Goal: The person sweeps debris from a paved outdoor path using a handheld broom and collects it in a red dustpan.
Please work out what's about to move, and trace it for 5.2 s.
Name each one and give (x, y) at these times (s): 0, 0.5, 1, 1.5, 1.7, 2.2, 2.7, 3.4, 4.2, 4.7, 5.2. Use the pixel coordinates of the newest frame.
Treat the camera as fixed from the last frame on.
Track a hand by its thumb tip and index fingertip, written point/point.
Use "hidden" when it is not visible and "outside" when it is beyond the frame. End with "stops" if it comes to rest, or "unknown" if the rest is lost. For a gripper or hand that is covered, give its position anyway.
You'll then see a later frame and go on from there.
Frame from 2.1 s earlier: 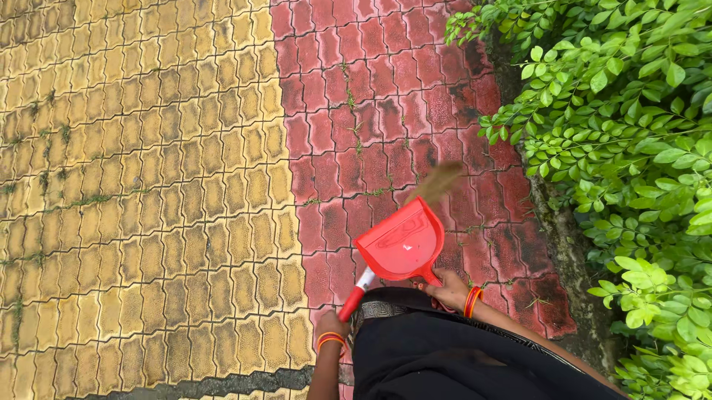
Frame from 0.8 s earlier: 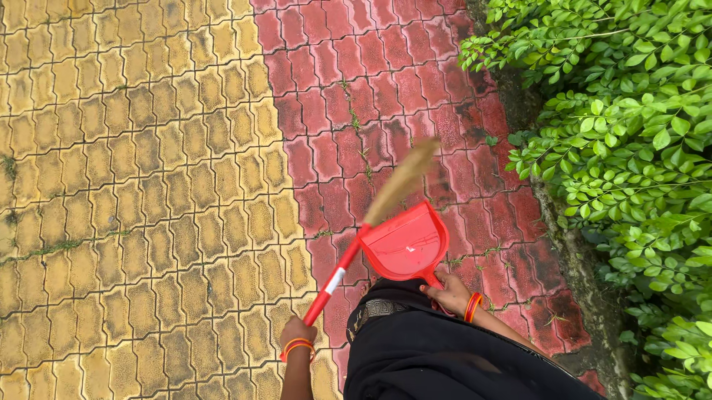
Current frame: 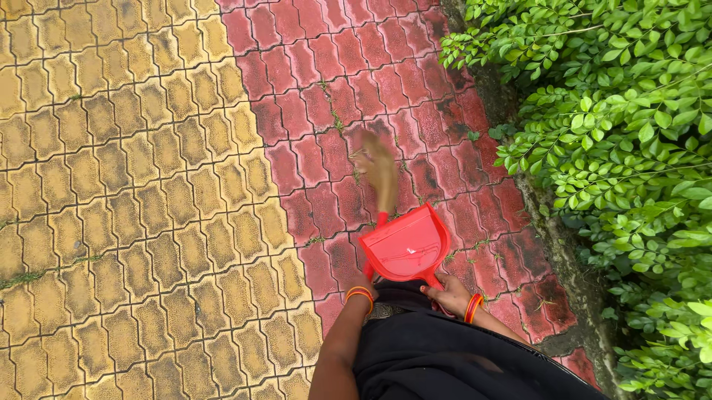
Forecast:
grass broom with red handle: (383, 216) (367, 178) (286, 169) (448, 140) (409, 106) (201, 108) (389, 107) (195, 61) (402, 74) (221, 15) (317, 6)
red plastic dustpan: (407, 247) (393, 198) (410, 162) (411, 144) (394, 134) (370, 121) (349, 118) (332, 78) (366, 42) (372, 28) (355, 7)
left hand: (375, 285)/(366, 283) (341, 283)/(330, 282) (332, 224)/(325, 230) (371, 210)/(365, 206) (328, 211)/(322, 208) (252, 167)/(244, 172) (327, 174)/(324, 169) (243, 132)/(241, 140) (350, 121)/(343, 119) (264, 80)/(265, 89) (317, 66)/(309, 61)
right hand: (422, 288)/(436, 275) (413, 236)/(417, 230) (433, 195)/(434, 196) (428, 178)/(434, 170) (410, 166)/(412, 165) (380, 153)/(385, 158) (358, 150)/(365, 153) (350, 107)/(357, 110) (381, 69)/(386, 77) (383, 57)/(387, 66) (362, 35)/(364, 41)

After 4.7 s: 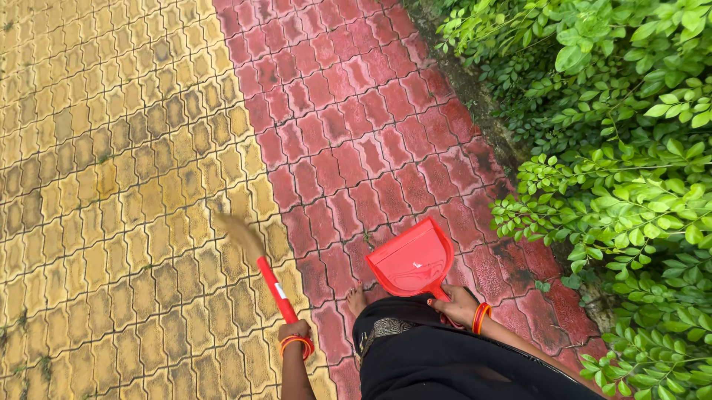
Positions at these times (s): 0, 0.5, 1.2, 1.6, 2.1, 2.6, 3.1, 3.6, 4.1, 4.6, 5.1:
grass broom with red handle: (263, 262) (355, 224) (256, 204) (246, 203) (380, 215) (252, 179) (344, 151) (366, 137) (249, 123) (376, 121) (270, 101)
red plastic dustpan: (414, 261) (393, 237) (354, 226) (353, 226) (339, 202) (359, 162) (374, 147) (365, 138) (353, 138) (325, 123) (296, 117)
left hand: (305, 325)/(306, 331) (359, 299)/(350, 285) (257, 290)/(253, 295) (267, 254)/(264, 256) (327, 266)/(322, 259) (275, 245)/(271, 253) (343, 211)/(337, 210) (323, 208)/(318, 206) (278, 181)/(272, 184) (311, 206)/(312, 208) (260, 177)/(256, 178)
right hand: (429, 303)/(434, 302) (404, 276)/(406, 274) (360, 259)/(370, 259) (357, 259)/(367, 260) (348, 235)/(357, 238) (373, 192)/(381, 191) (388, 175)/(395, 179) (377, 165)/(383, 167) (361, 161)/(368, 163) (332, 145)/(340, 149) (310, 136)/(316, 138)

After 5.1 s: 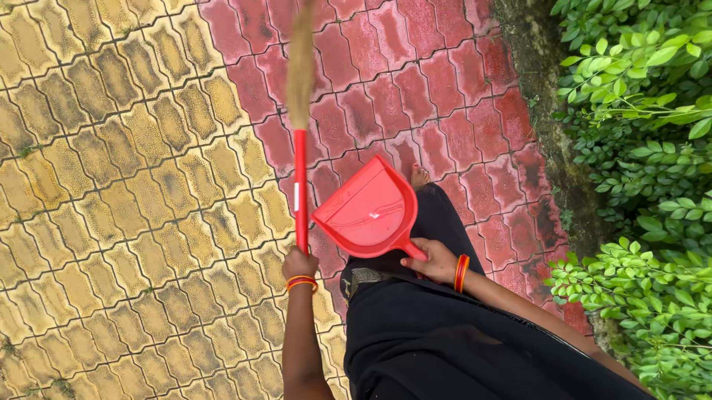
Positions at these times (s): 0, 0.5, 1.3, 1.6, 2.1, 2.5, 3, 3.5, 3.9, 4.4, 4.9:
grass broom with red handle: (300, 132) (348, 115) (298, 56) (245, 48) (409, 14) outside outside outside outside outside outside
red plastic dustpan: (369, 211) (407, 150) (420, 74) (386, 58) (352, 42) (350, 21) outside outside outside outside outside
left hand: (308, 255)/(300, 253) (370, 211)/(357, 210) (310, 181)/(299, 178) (292, 149)/(283, 148) (316, 162)/(314, 156) (252, 128)/(244, 130) (339, 80)/(330, 80) (333, 83)/(320, 86) (251, 48)/(244, 62) (268, 57)/(254, 70) (223, 10)/(222, 22)
right hand: (402, 261)/(400, 247) (436, 198)/(436, 194) (438, 128)/(441, 121) (406, 110)/(410, 107) (369, 94)/(374, 92) (370, 68)/(376, 74) (401, 15)/(406, 17) outside/(404, 7) (402, 1)/(407, 15) (384, 9)/(392, 25) (384, 16)/(391, 28)

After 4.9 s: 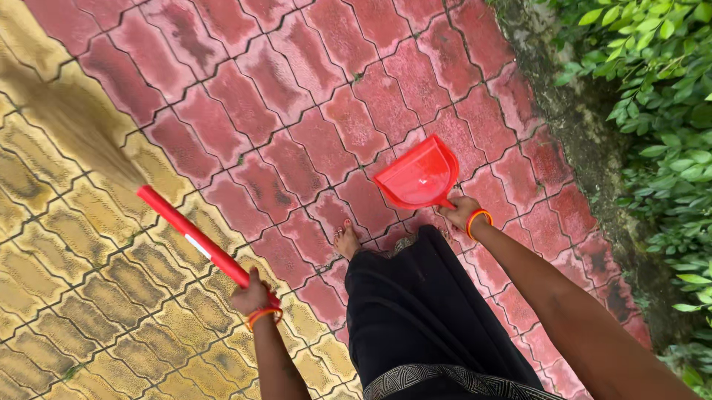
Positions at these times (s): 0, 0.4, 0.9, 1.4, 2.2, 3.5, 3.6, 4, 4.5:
grass broom with red handle: (145, 192) (221, 129) (347, 172) (291, 121) (382, 185) (318, 190) (352, 206) (380, 211) (383, 178)
red plastic dustpan: (419, 177) (421, 156) (417, 143) (433, 144) (452, 157) (467, 163) (466, 163) (481, 162) (489, 166)
left hand: (255, 266)/(259, 279) (303, 228)/(298, 238) (340, 302)/(332, 303) (315, 163)/(309, 166) (310, 303)/(304, 300) (322, 327)/(318, 329) (330, 338)/(324, 339) (317, 334)/(313, 335) (319, 295)/(311, 294)
right hand: (437, 208)/(444, 211) (433, 187)/(439, 193) (431, 178)/(435, 179) (442, 177)/(444, 178) (468, 196)/(475, 189) (486, 200)/(492, 195) (486, 200)/(493, 195) (495, 199)/(500, 196) (502, 201)/(508, 198)

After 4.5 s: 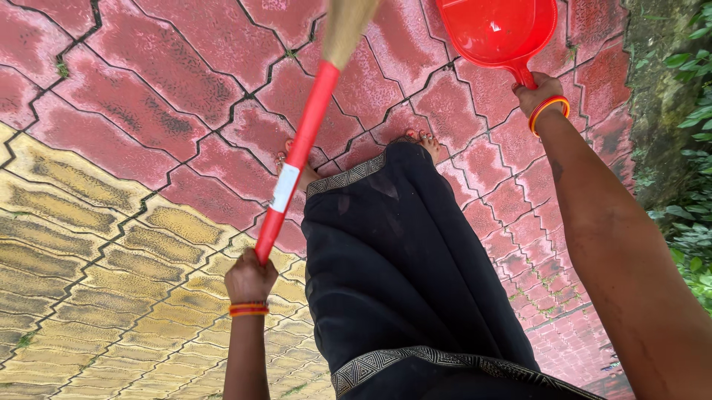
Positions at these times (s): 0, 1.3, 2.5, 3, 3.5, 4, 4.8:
grass broom with red handle: (329, 69) (105, 277) outside (87, 311) outside outside hidden
red plastic dustpan: (497, 24) outside (402, 223) (134, 341) outside hidden outside
left hand: (266, 258)/(255, 259) (281, 377)/(278, 379) outside (245, 399)/(230, 381) outside (132, 378)/(121, 376) outside
right hand: (512, 86)/(519, 79) (585, 64)/(554, 63) (483, 323)/(489, 252) outside/(367, 340) (311, 373)/(313, 268) (492, 27)/outside outside

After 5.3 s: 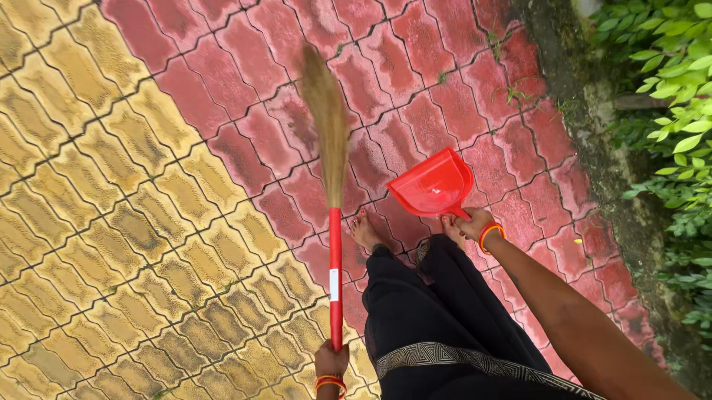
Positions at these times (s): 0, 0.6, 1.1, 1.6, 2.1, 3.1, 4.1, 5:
grass broom with red handle: (335, 210) (357, 216) (301, 133) (361, 213) (316, 147) (361, 204) (350, 215) (421, 221)
red plastic dustpan: (434, 186) (442, 173) (396, 146) (415, 157) (424, 154) (416, 160) (468, 208) (534, 206)
left hand: (347, 337)/(336, 342) (354, 307)/(347, 307) (313, 178)/(304, 184) (329, 282)/(324, 280) (317, 160)/(312, 157) (351, 285)/(345, 284) (397, 313)/(396, 310) (433, 317)/(429, 312)
right hand: (454, 218)/(454, 217) (462, 205)/(465, 202) (422, 177)/(425, 168) (432, 180)/(436, 169) (439, 179)/(440, 171) (443, 189)/(447, 178) (513, 269)/(508, 244) (574, 298)/(558, 262)

